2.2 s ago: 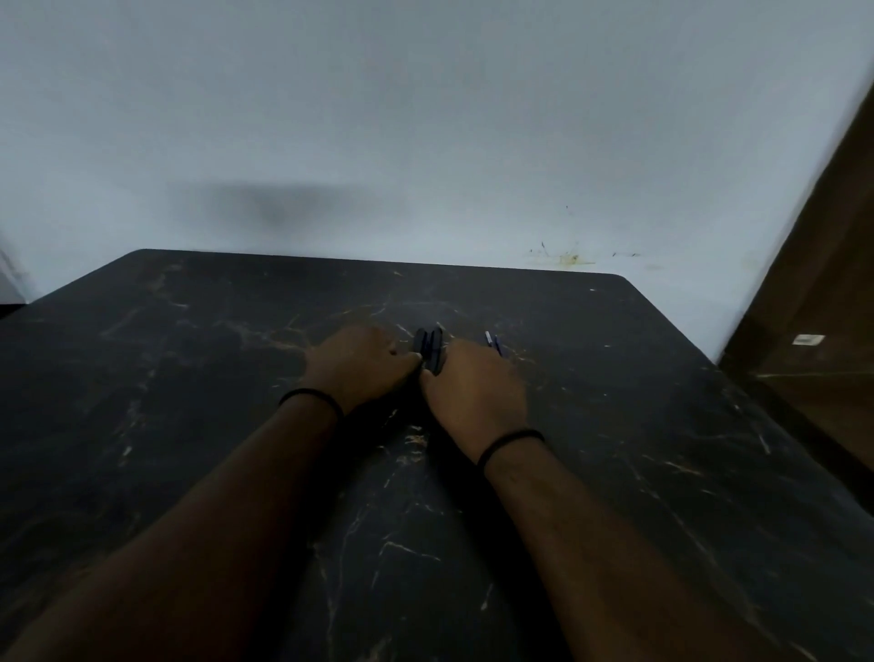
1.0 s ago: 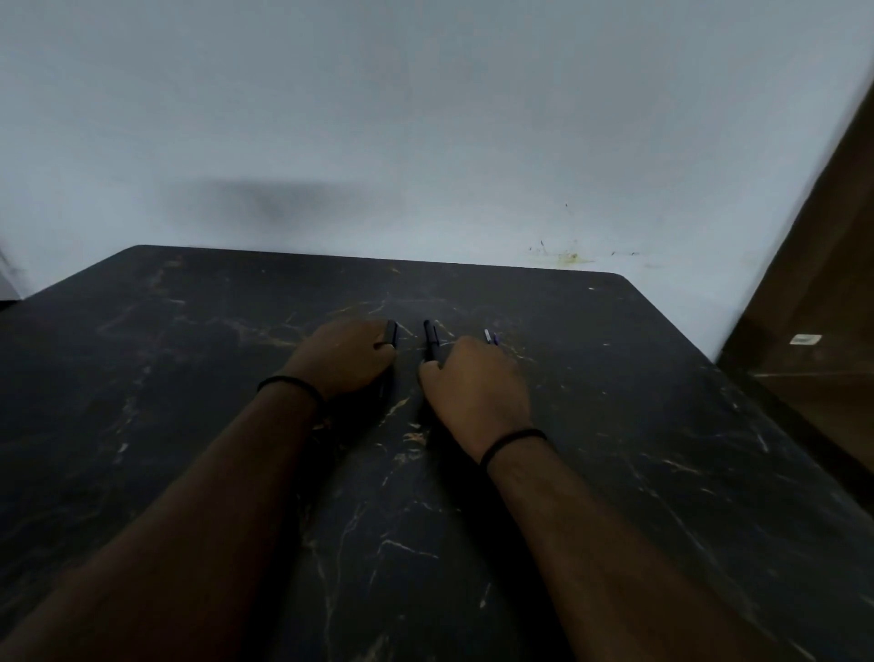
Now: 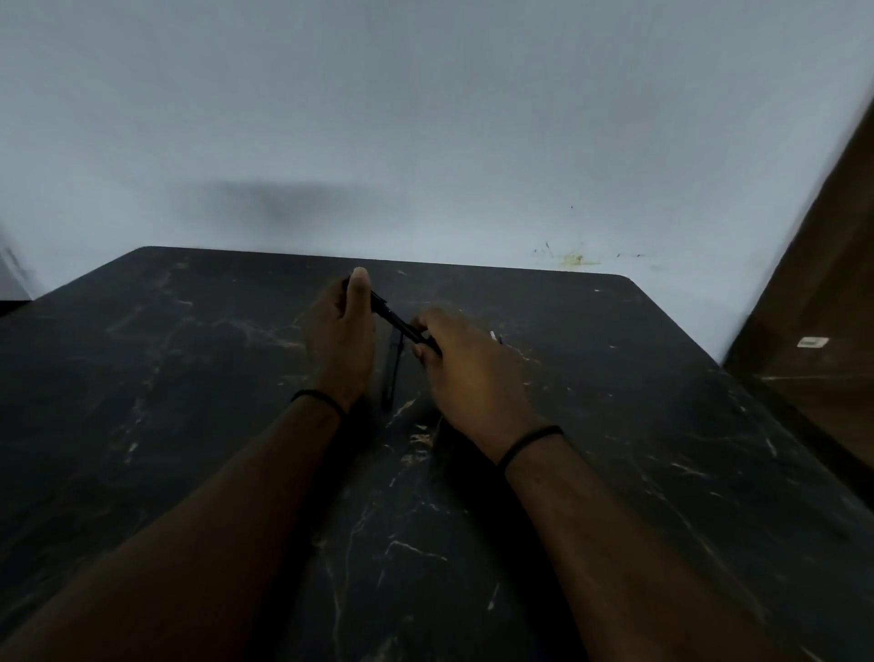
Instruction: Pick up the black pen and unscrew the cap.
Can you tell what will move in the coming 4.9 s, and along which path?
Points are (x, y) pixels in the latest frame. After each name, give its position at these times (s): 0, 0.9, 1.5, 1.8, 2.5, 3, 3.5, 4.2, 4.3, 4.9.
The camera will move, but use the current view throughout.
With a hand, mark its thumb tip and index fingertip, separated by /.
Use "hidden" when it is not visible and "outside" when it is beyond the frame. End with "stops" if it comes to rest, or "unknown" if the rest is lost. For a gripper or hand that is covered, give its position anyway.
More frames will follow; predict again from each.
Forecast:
black pen barrel: (412, 333) (426, 338) (436, 348) (437, 350) (437, 333) (420, 350) (417, 331) (429, 336) stops
black pen cap: (373, 300) (387, 317) (365, 318) (350, 350) hidden hidden hidden hidden hidden hidden
blue-tipped pen grip section: hidden (404, 325) (412, 332) (414, 334) (415, 303) (400, 309) stops
left hand: (357, 271)/(368, 306) (388, 293)/(395, 334) (346, 283)/(356, 318) (342, 313)/(331, 350) (397, 289)/(423, 295) (403, 308)/(432, 308) (401, 298)/(416, 305) stops
right hand: (418, 343)/(416, 335) (409, 328)/(437, 365) (412, 334)/(446, 373) (414, 335)/(449, 372) (431, 325)/(424, 355) (413, 335)/(400, 360) (414, 328)/(405, 356) (422, 334)/(422, 349) (416, 342)/(431, 339) (424, 322)/(421, 340)

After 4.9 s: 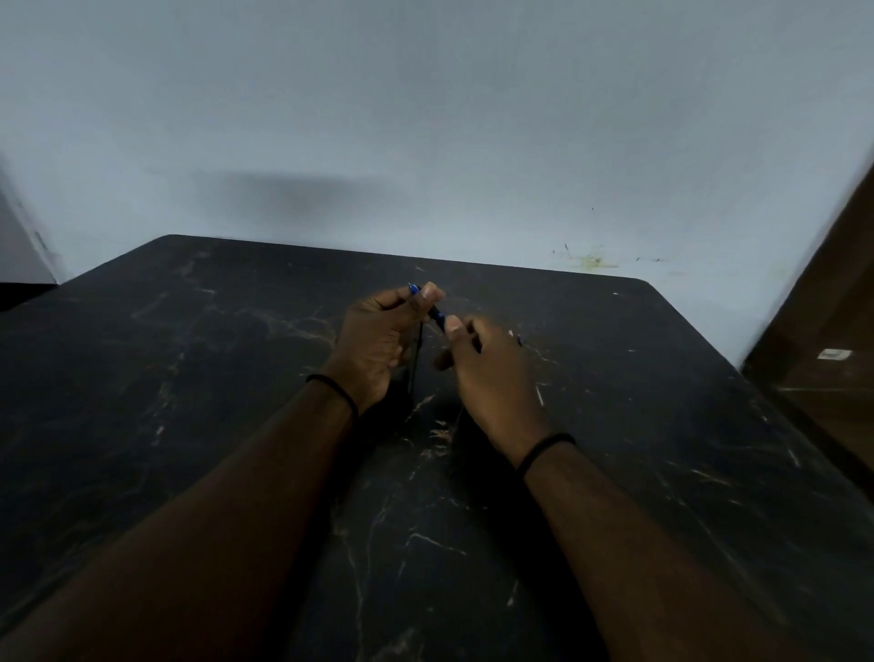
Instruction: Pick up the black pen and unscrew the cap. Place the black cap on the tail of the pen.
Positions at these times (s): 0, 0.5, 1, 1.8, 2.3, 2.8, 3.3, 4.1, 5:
black pen barrel: (456, 333) (456, 335) (455, 337) (463, 344) (501, 312) (497, 330) (453, 296) (438, 294) (440, 296)
blue-tipped pen grip section: (425, 300) (427, 301) (431, 304) (393, 291) (465, 335) (470, 344) (441, 312) (426, 314) (428, 310)
blue ink refill: hidden hidden hidden (435, 322) (517, 264) (535, 262) (577, 273) (541, 318) (538, 358)
left hand: (429, 288)/(440, 297) (433, 291)/(444, 299) (442, 292)/(450, 307) (388, 267)/(402, 284) (469, 315)/(484, 327) (483, 341)/(495, 347) (447, 302)/(464, 305) (430, 300)/(446, 304) (432, 301)/(446, 304)
right hand: (446, 318)/(442, 337) (447, 318)/(440, 344) (448, 319)/(440, 339) (448, 331)/(451, 352) (509, 277)/(511, 280) (531, 275)/(531, 275) (592, 260)/(584, 262) (549, 322)/(540, 323) (533, 350)/(535, 373)

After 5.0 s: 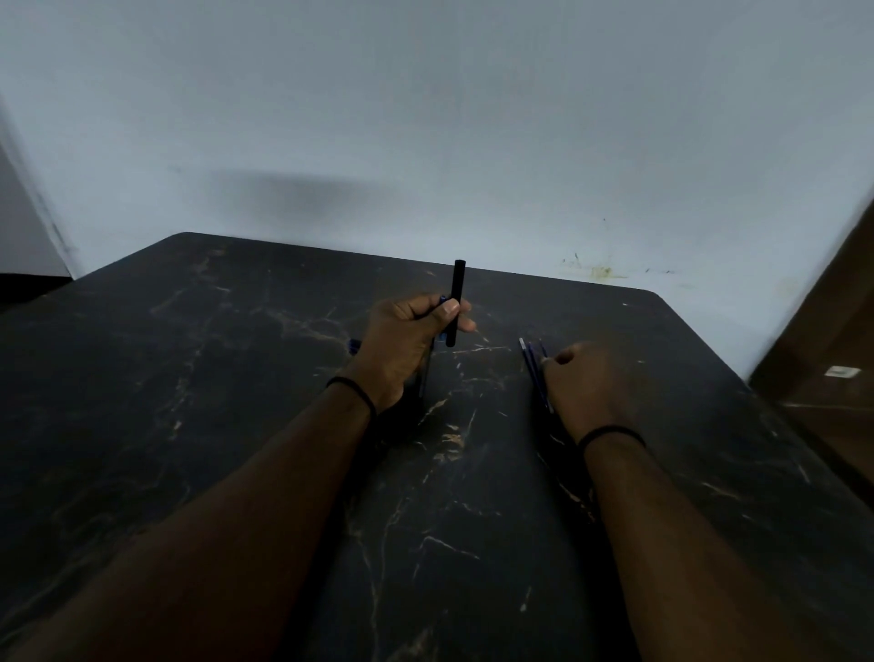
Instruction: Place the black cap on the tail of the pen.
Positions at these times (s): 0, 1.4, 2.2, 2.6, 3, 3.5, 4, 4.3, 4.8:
black pen barrel: (455, 302) (454, 303) (454, 304) (455, 303) (451, 302) (438, 291) (445, 300) (457, 309) (465, 319)
blue ink refill: (531, 366) (526, 360) (524, 355) (513, 359) (487, 350) (493, 330) (547, 290) (569, 290) (572, 289)
left hand: (448, 306)/(461, 310) (448, 306)/(459, 309) (447, 307)/(460, 312) (451, 305)/(464, 310) (441, 306)/(453, 310) (434, 303)/(443, 306) (437, 307)/(443, 313) (448, 314)/(456, 313) (457, 320)/(464, 315)
right hand: (544, 358)/(545, 381) (533, 347)/(532, 353) (526, 353)/(531, 360) (505, 359)/(518, 365) (478, 355)/(497, 383) (486, 331)/(467, 320) (534, 287)/(515, 297) (559, 284)/(550, 288) (564, 281)/(558, 298)

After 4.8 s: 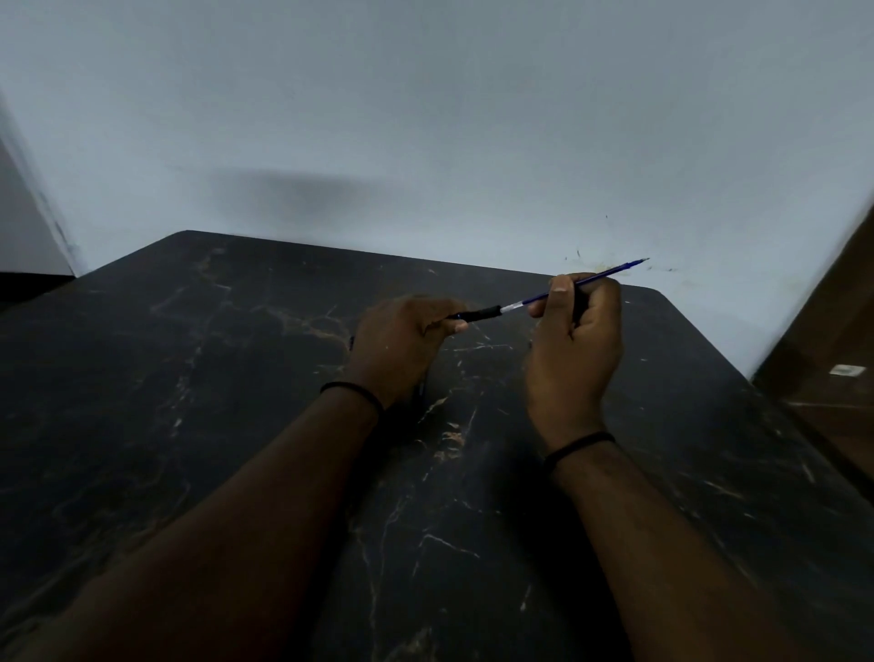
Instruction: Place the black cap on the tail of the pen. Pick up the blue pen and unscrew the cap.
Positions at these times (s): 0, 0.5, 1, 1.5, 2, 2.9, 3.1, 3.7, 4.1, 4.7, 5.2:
black pen barrel: (467, 317) (484, 310) (484, 349) (484, 342) (487, 341) (486, 338) (482, 341) (482, 341) (480, 342) stops
blue-tipped pen grip section: hidden hidden (408, 298) (405, 297) (403, 295) (447, 308) stops
blue ink refill: (574, 284) (520, 287) (468, 309) (449, 324) (452, 321) hidden hidden hidden hidden hidden hidden
left hand: (459, 318)/(465, 313) (476, 320)/(485, 317) (396, 277)/(417, 287) (392, 277)/(416, 291) (389, 276)/(410, 293) (446, 289)/(459, 313) (450, 293)/(460, 314) stops
right hand: (566, 279)/(560, 296) (496, 296)/(494, 291) (463, 323)/(472, 327) (461, 332)/(461, 325) (465, 329)/(464, 339) (467, 339)/(483, 330) (466, 341)/(476, 347) (471, 327)/(470, 352) (468, 328)/(471, 359) (457, 343)/(473, 340) (461, 347)/(477, 359)

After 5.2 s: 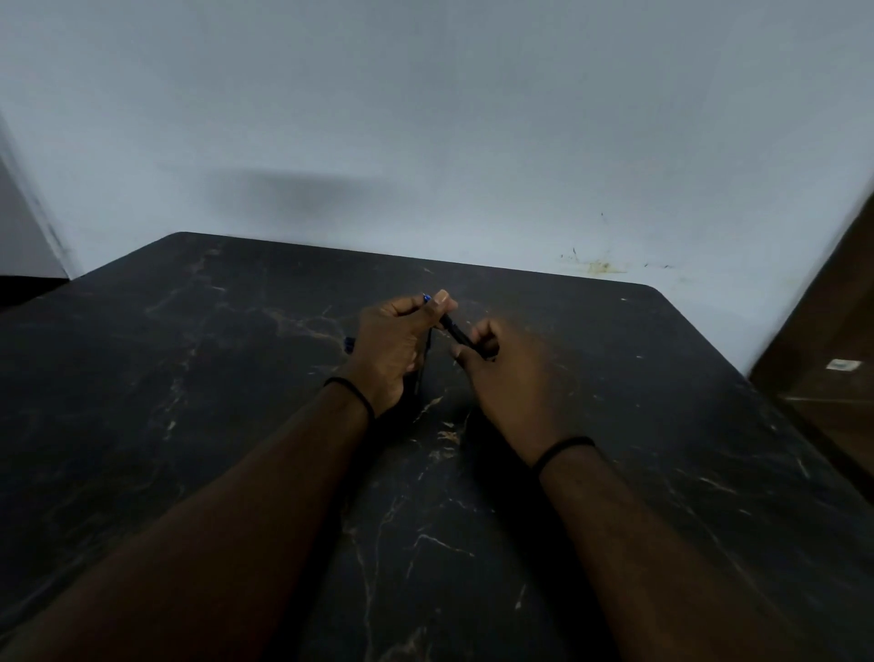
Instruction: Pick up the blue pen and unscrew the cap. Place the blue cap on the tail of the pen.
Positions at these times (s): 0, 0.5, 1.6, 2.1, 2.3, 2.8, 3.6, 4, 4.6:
black pen barrel: (470, 344) (473, 342) (483, 330) (476, 330) (477, 330) (465, 343) stops
black pen cap: (350, 345) (350, 345) (350, 345) (350, 345) (357, 331) (376, 296) (392, 300) (404, 304) (425, 315)
blue-tipped pen grip section: (438, 311) (438, 310) (479, 288) (468, 292) (469, 291) (437, 314) (431, 321) (438, 317) hidden
left hand: (439, 295)/(453, 308) (439, 294)/(452, 308) (354, 267)/(380, 303) (370, 321)/(353, 326) (379, 337)/(374, 332) (370, 292)/(364, 273) (388, 298)/(388, 277) (410, 315)/(415, 291) (399, 319)/(430, 293)
right hand: (456, 346)/(472, 358) (461, 331)/(467, 361) (478, 310)/(471, 326) (470, 316)/(469, 327) (471, 315)/(472, 332) (452, 333)/(452, 350) (452, 337)/(452, 349) (455, 332)/(454, 351) (458, 340)/(461, 348)

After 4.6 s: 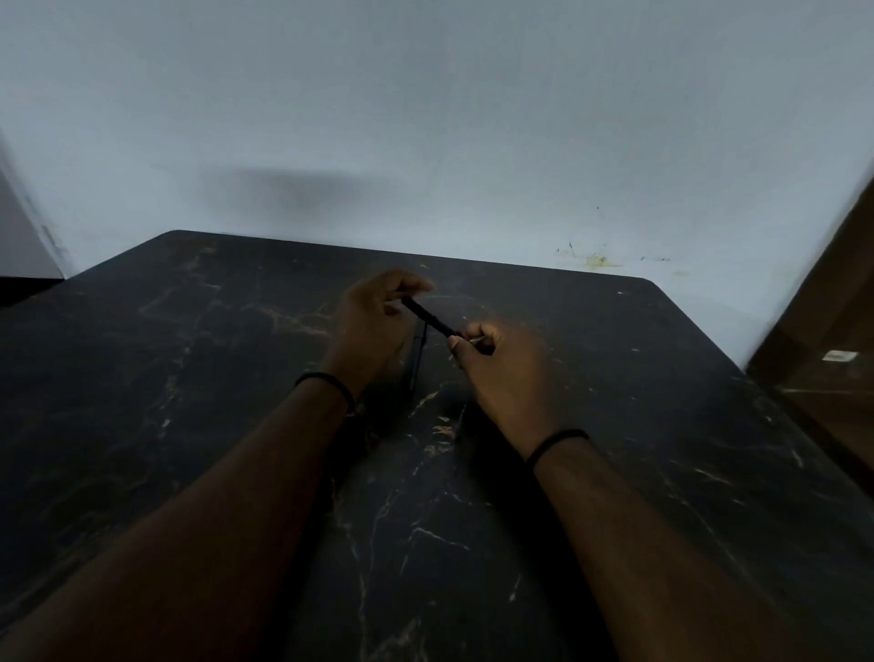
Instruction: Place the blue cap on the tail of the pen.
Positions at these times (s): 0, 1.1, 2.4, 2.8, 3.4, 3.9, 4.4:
black pen barrel: (462, 338) (463, 339) (466, 336) (454, 342) (445, 355) (441, 352) (436, 353)
black pen cap: (419, 310) (420, 313) (425, 314) (425, 316) (441, 331) stops
left hand: (394, 314)/(425, 288) (399, 304)/(415, 293) (404, 311)/(421, 299) (407, 307)/(423, 293) (383, 296)/(392, 306) stops
right hand: (453, 335)/(456, 343) (445, 340)/(451, 340) (455, 330)/(452, 336) (445, 339)/(447, 349) (456, 350)/(464, 377) (438, 335)/(456, 342) (438, 329)/(460, 341)

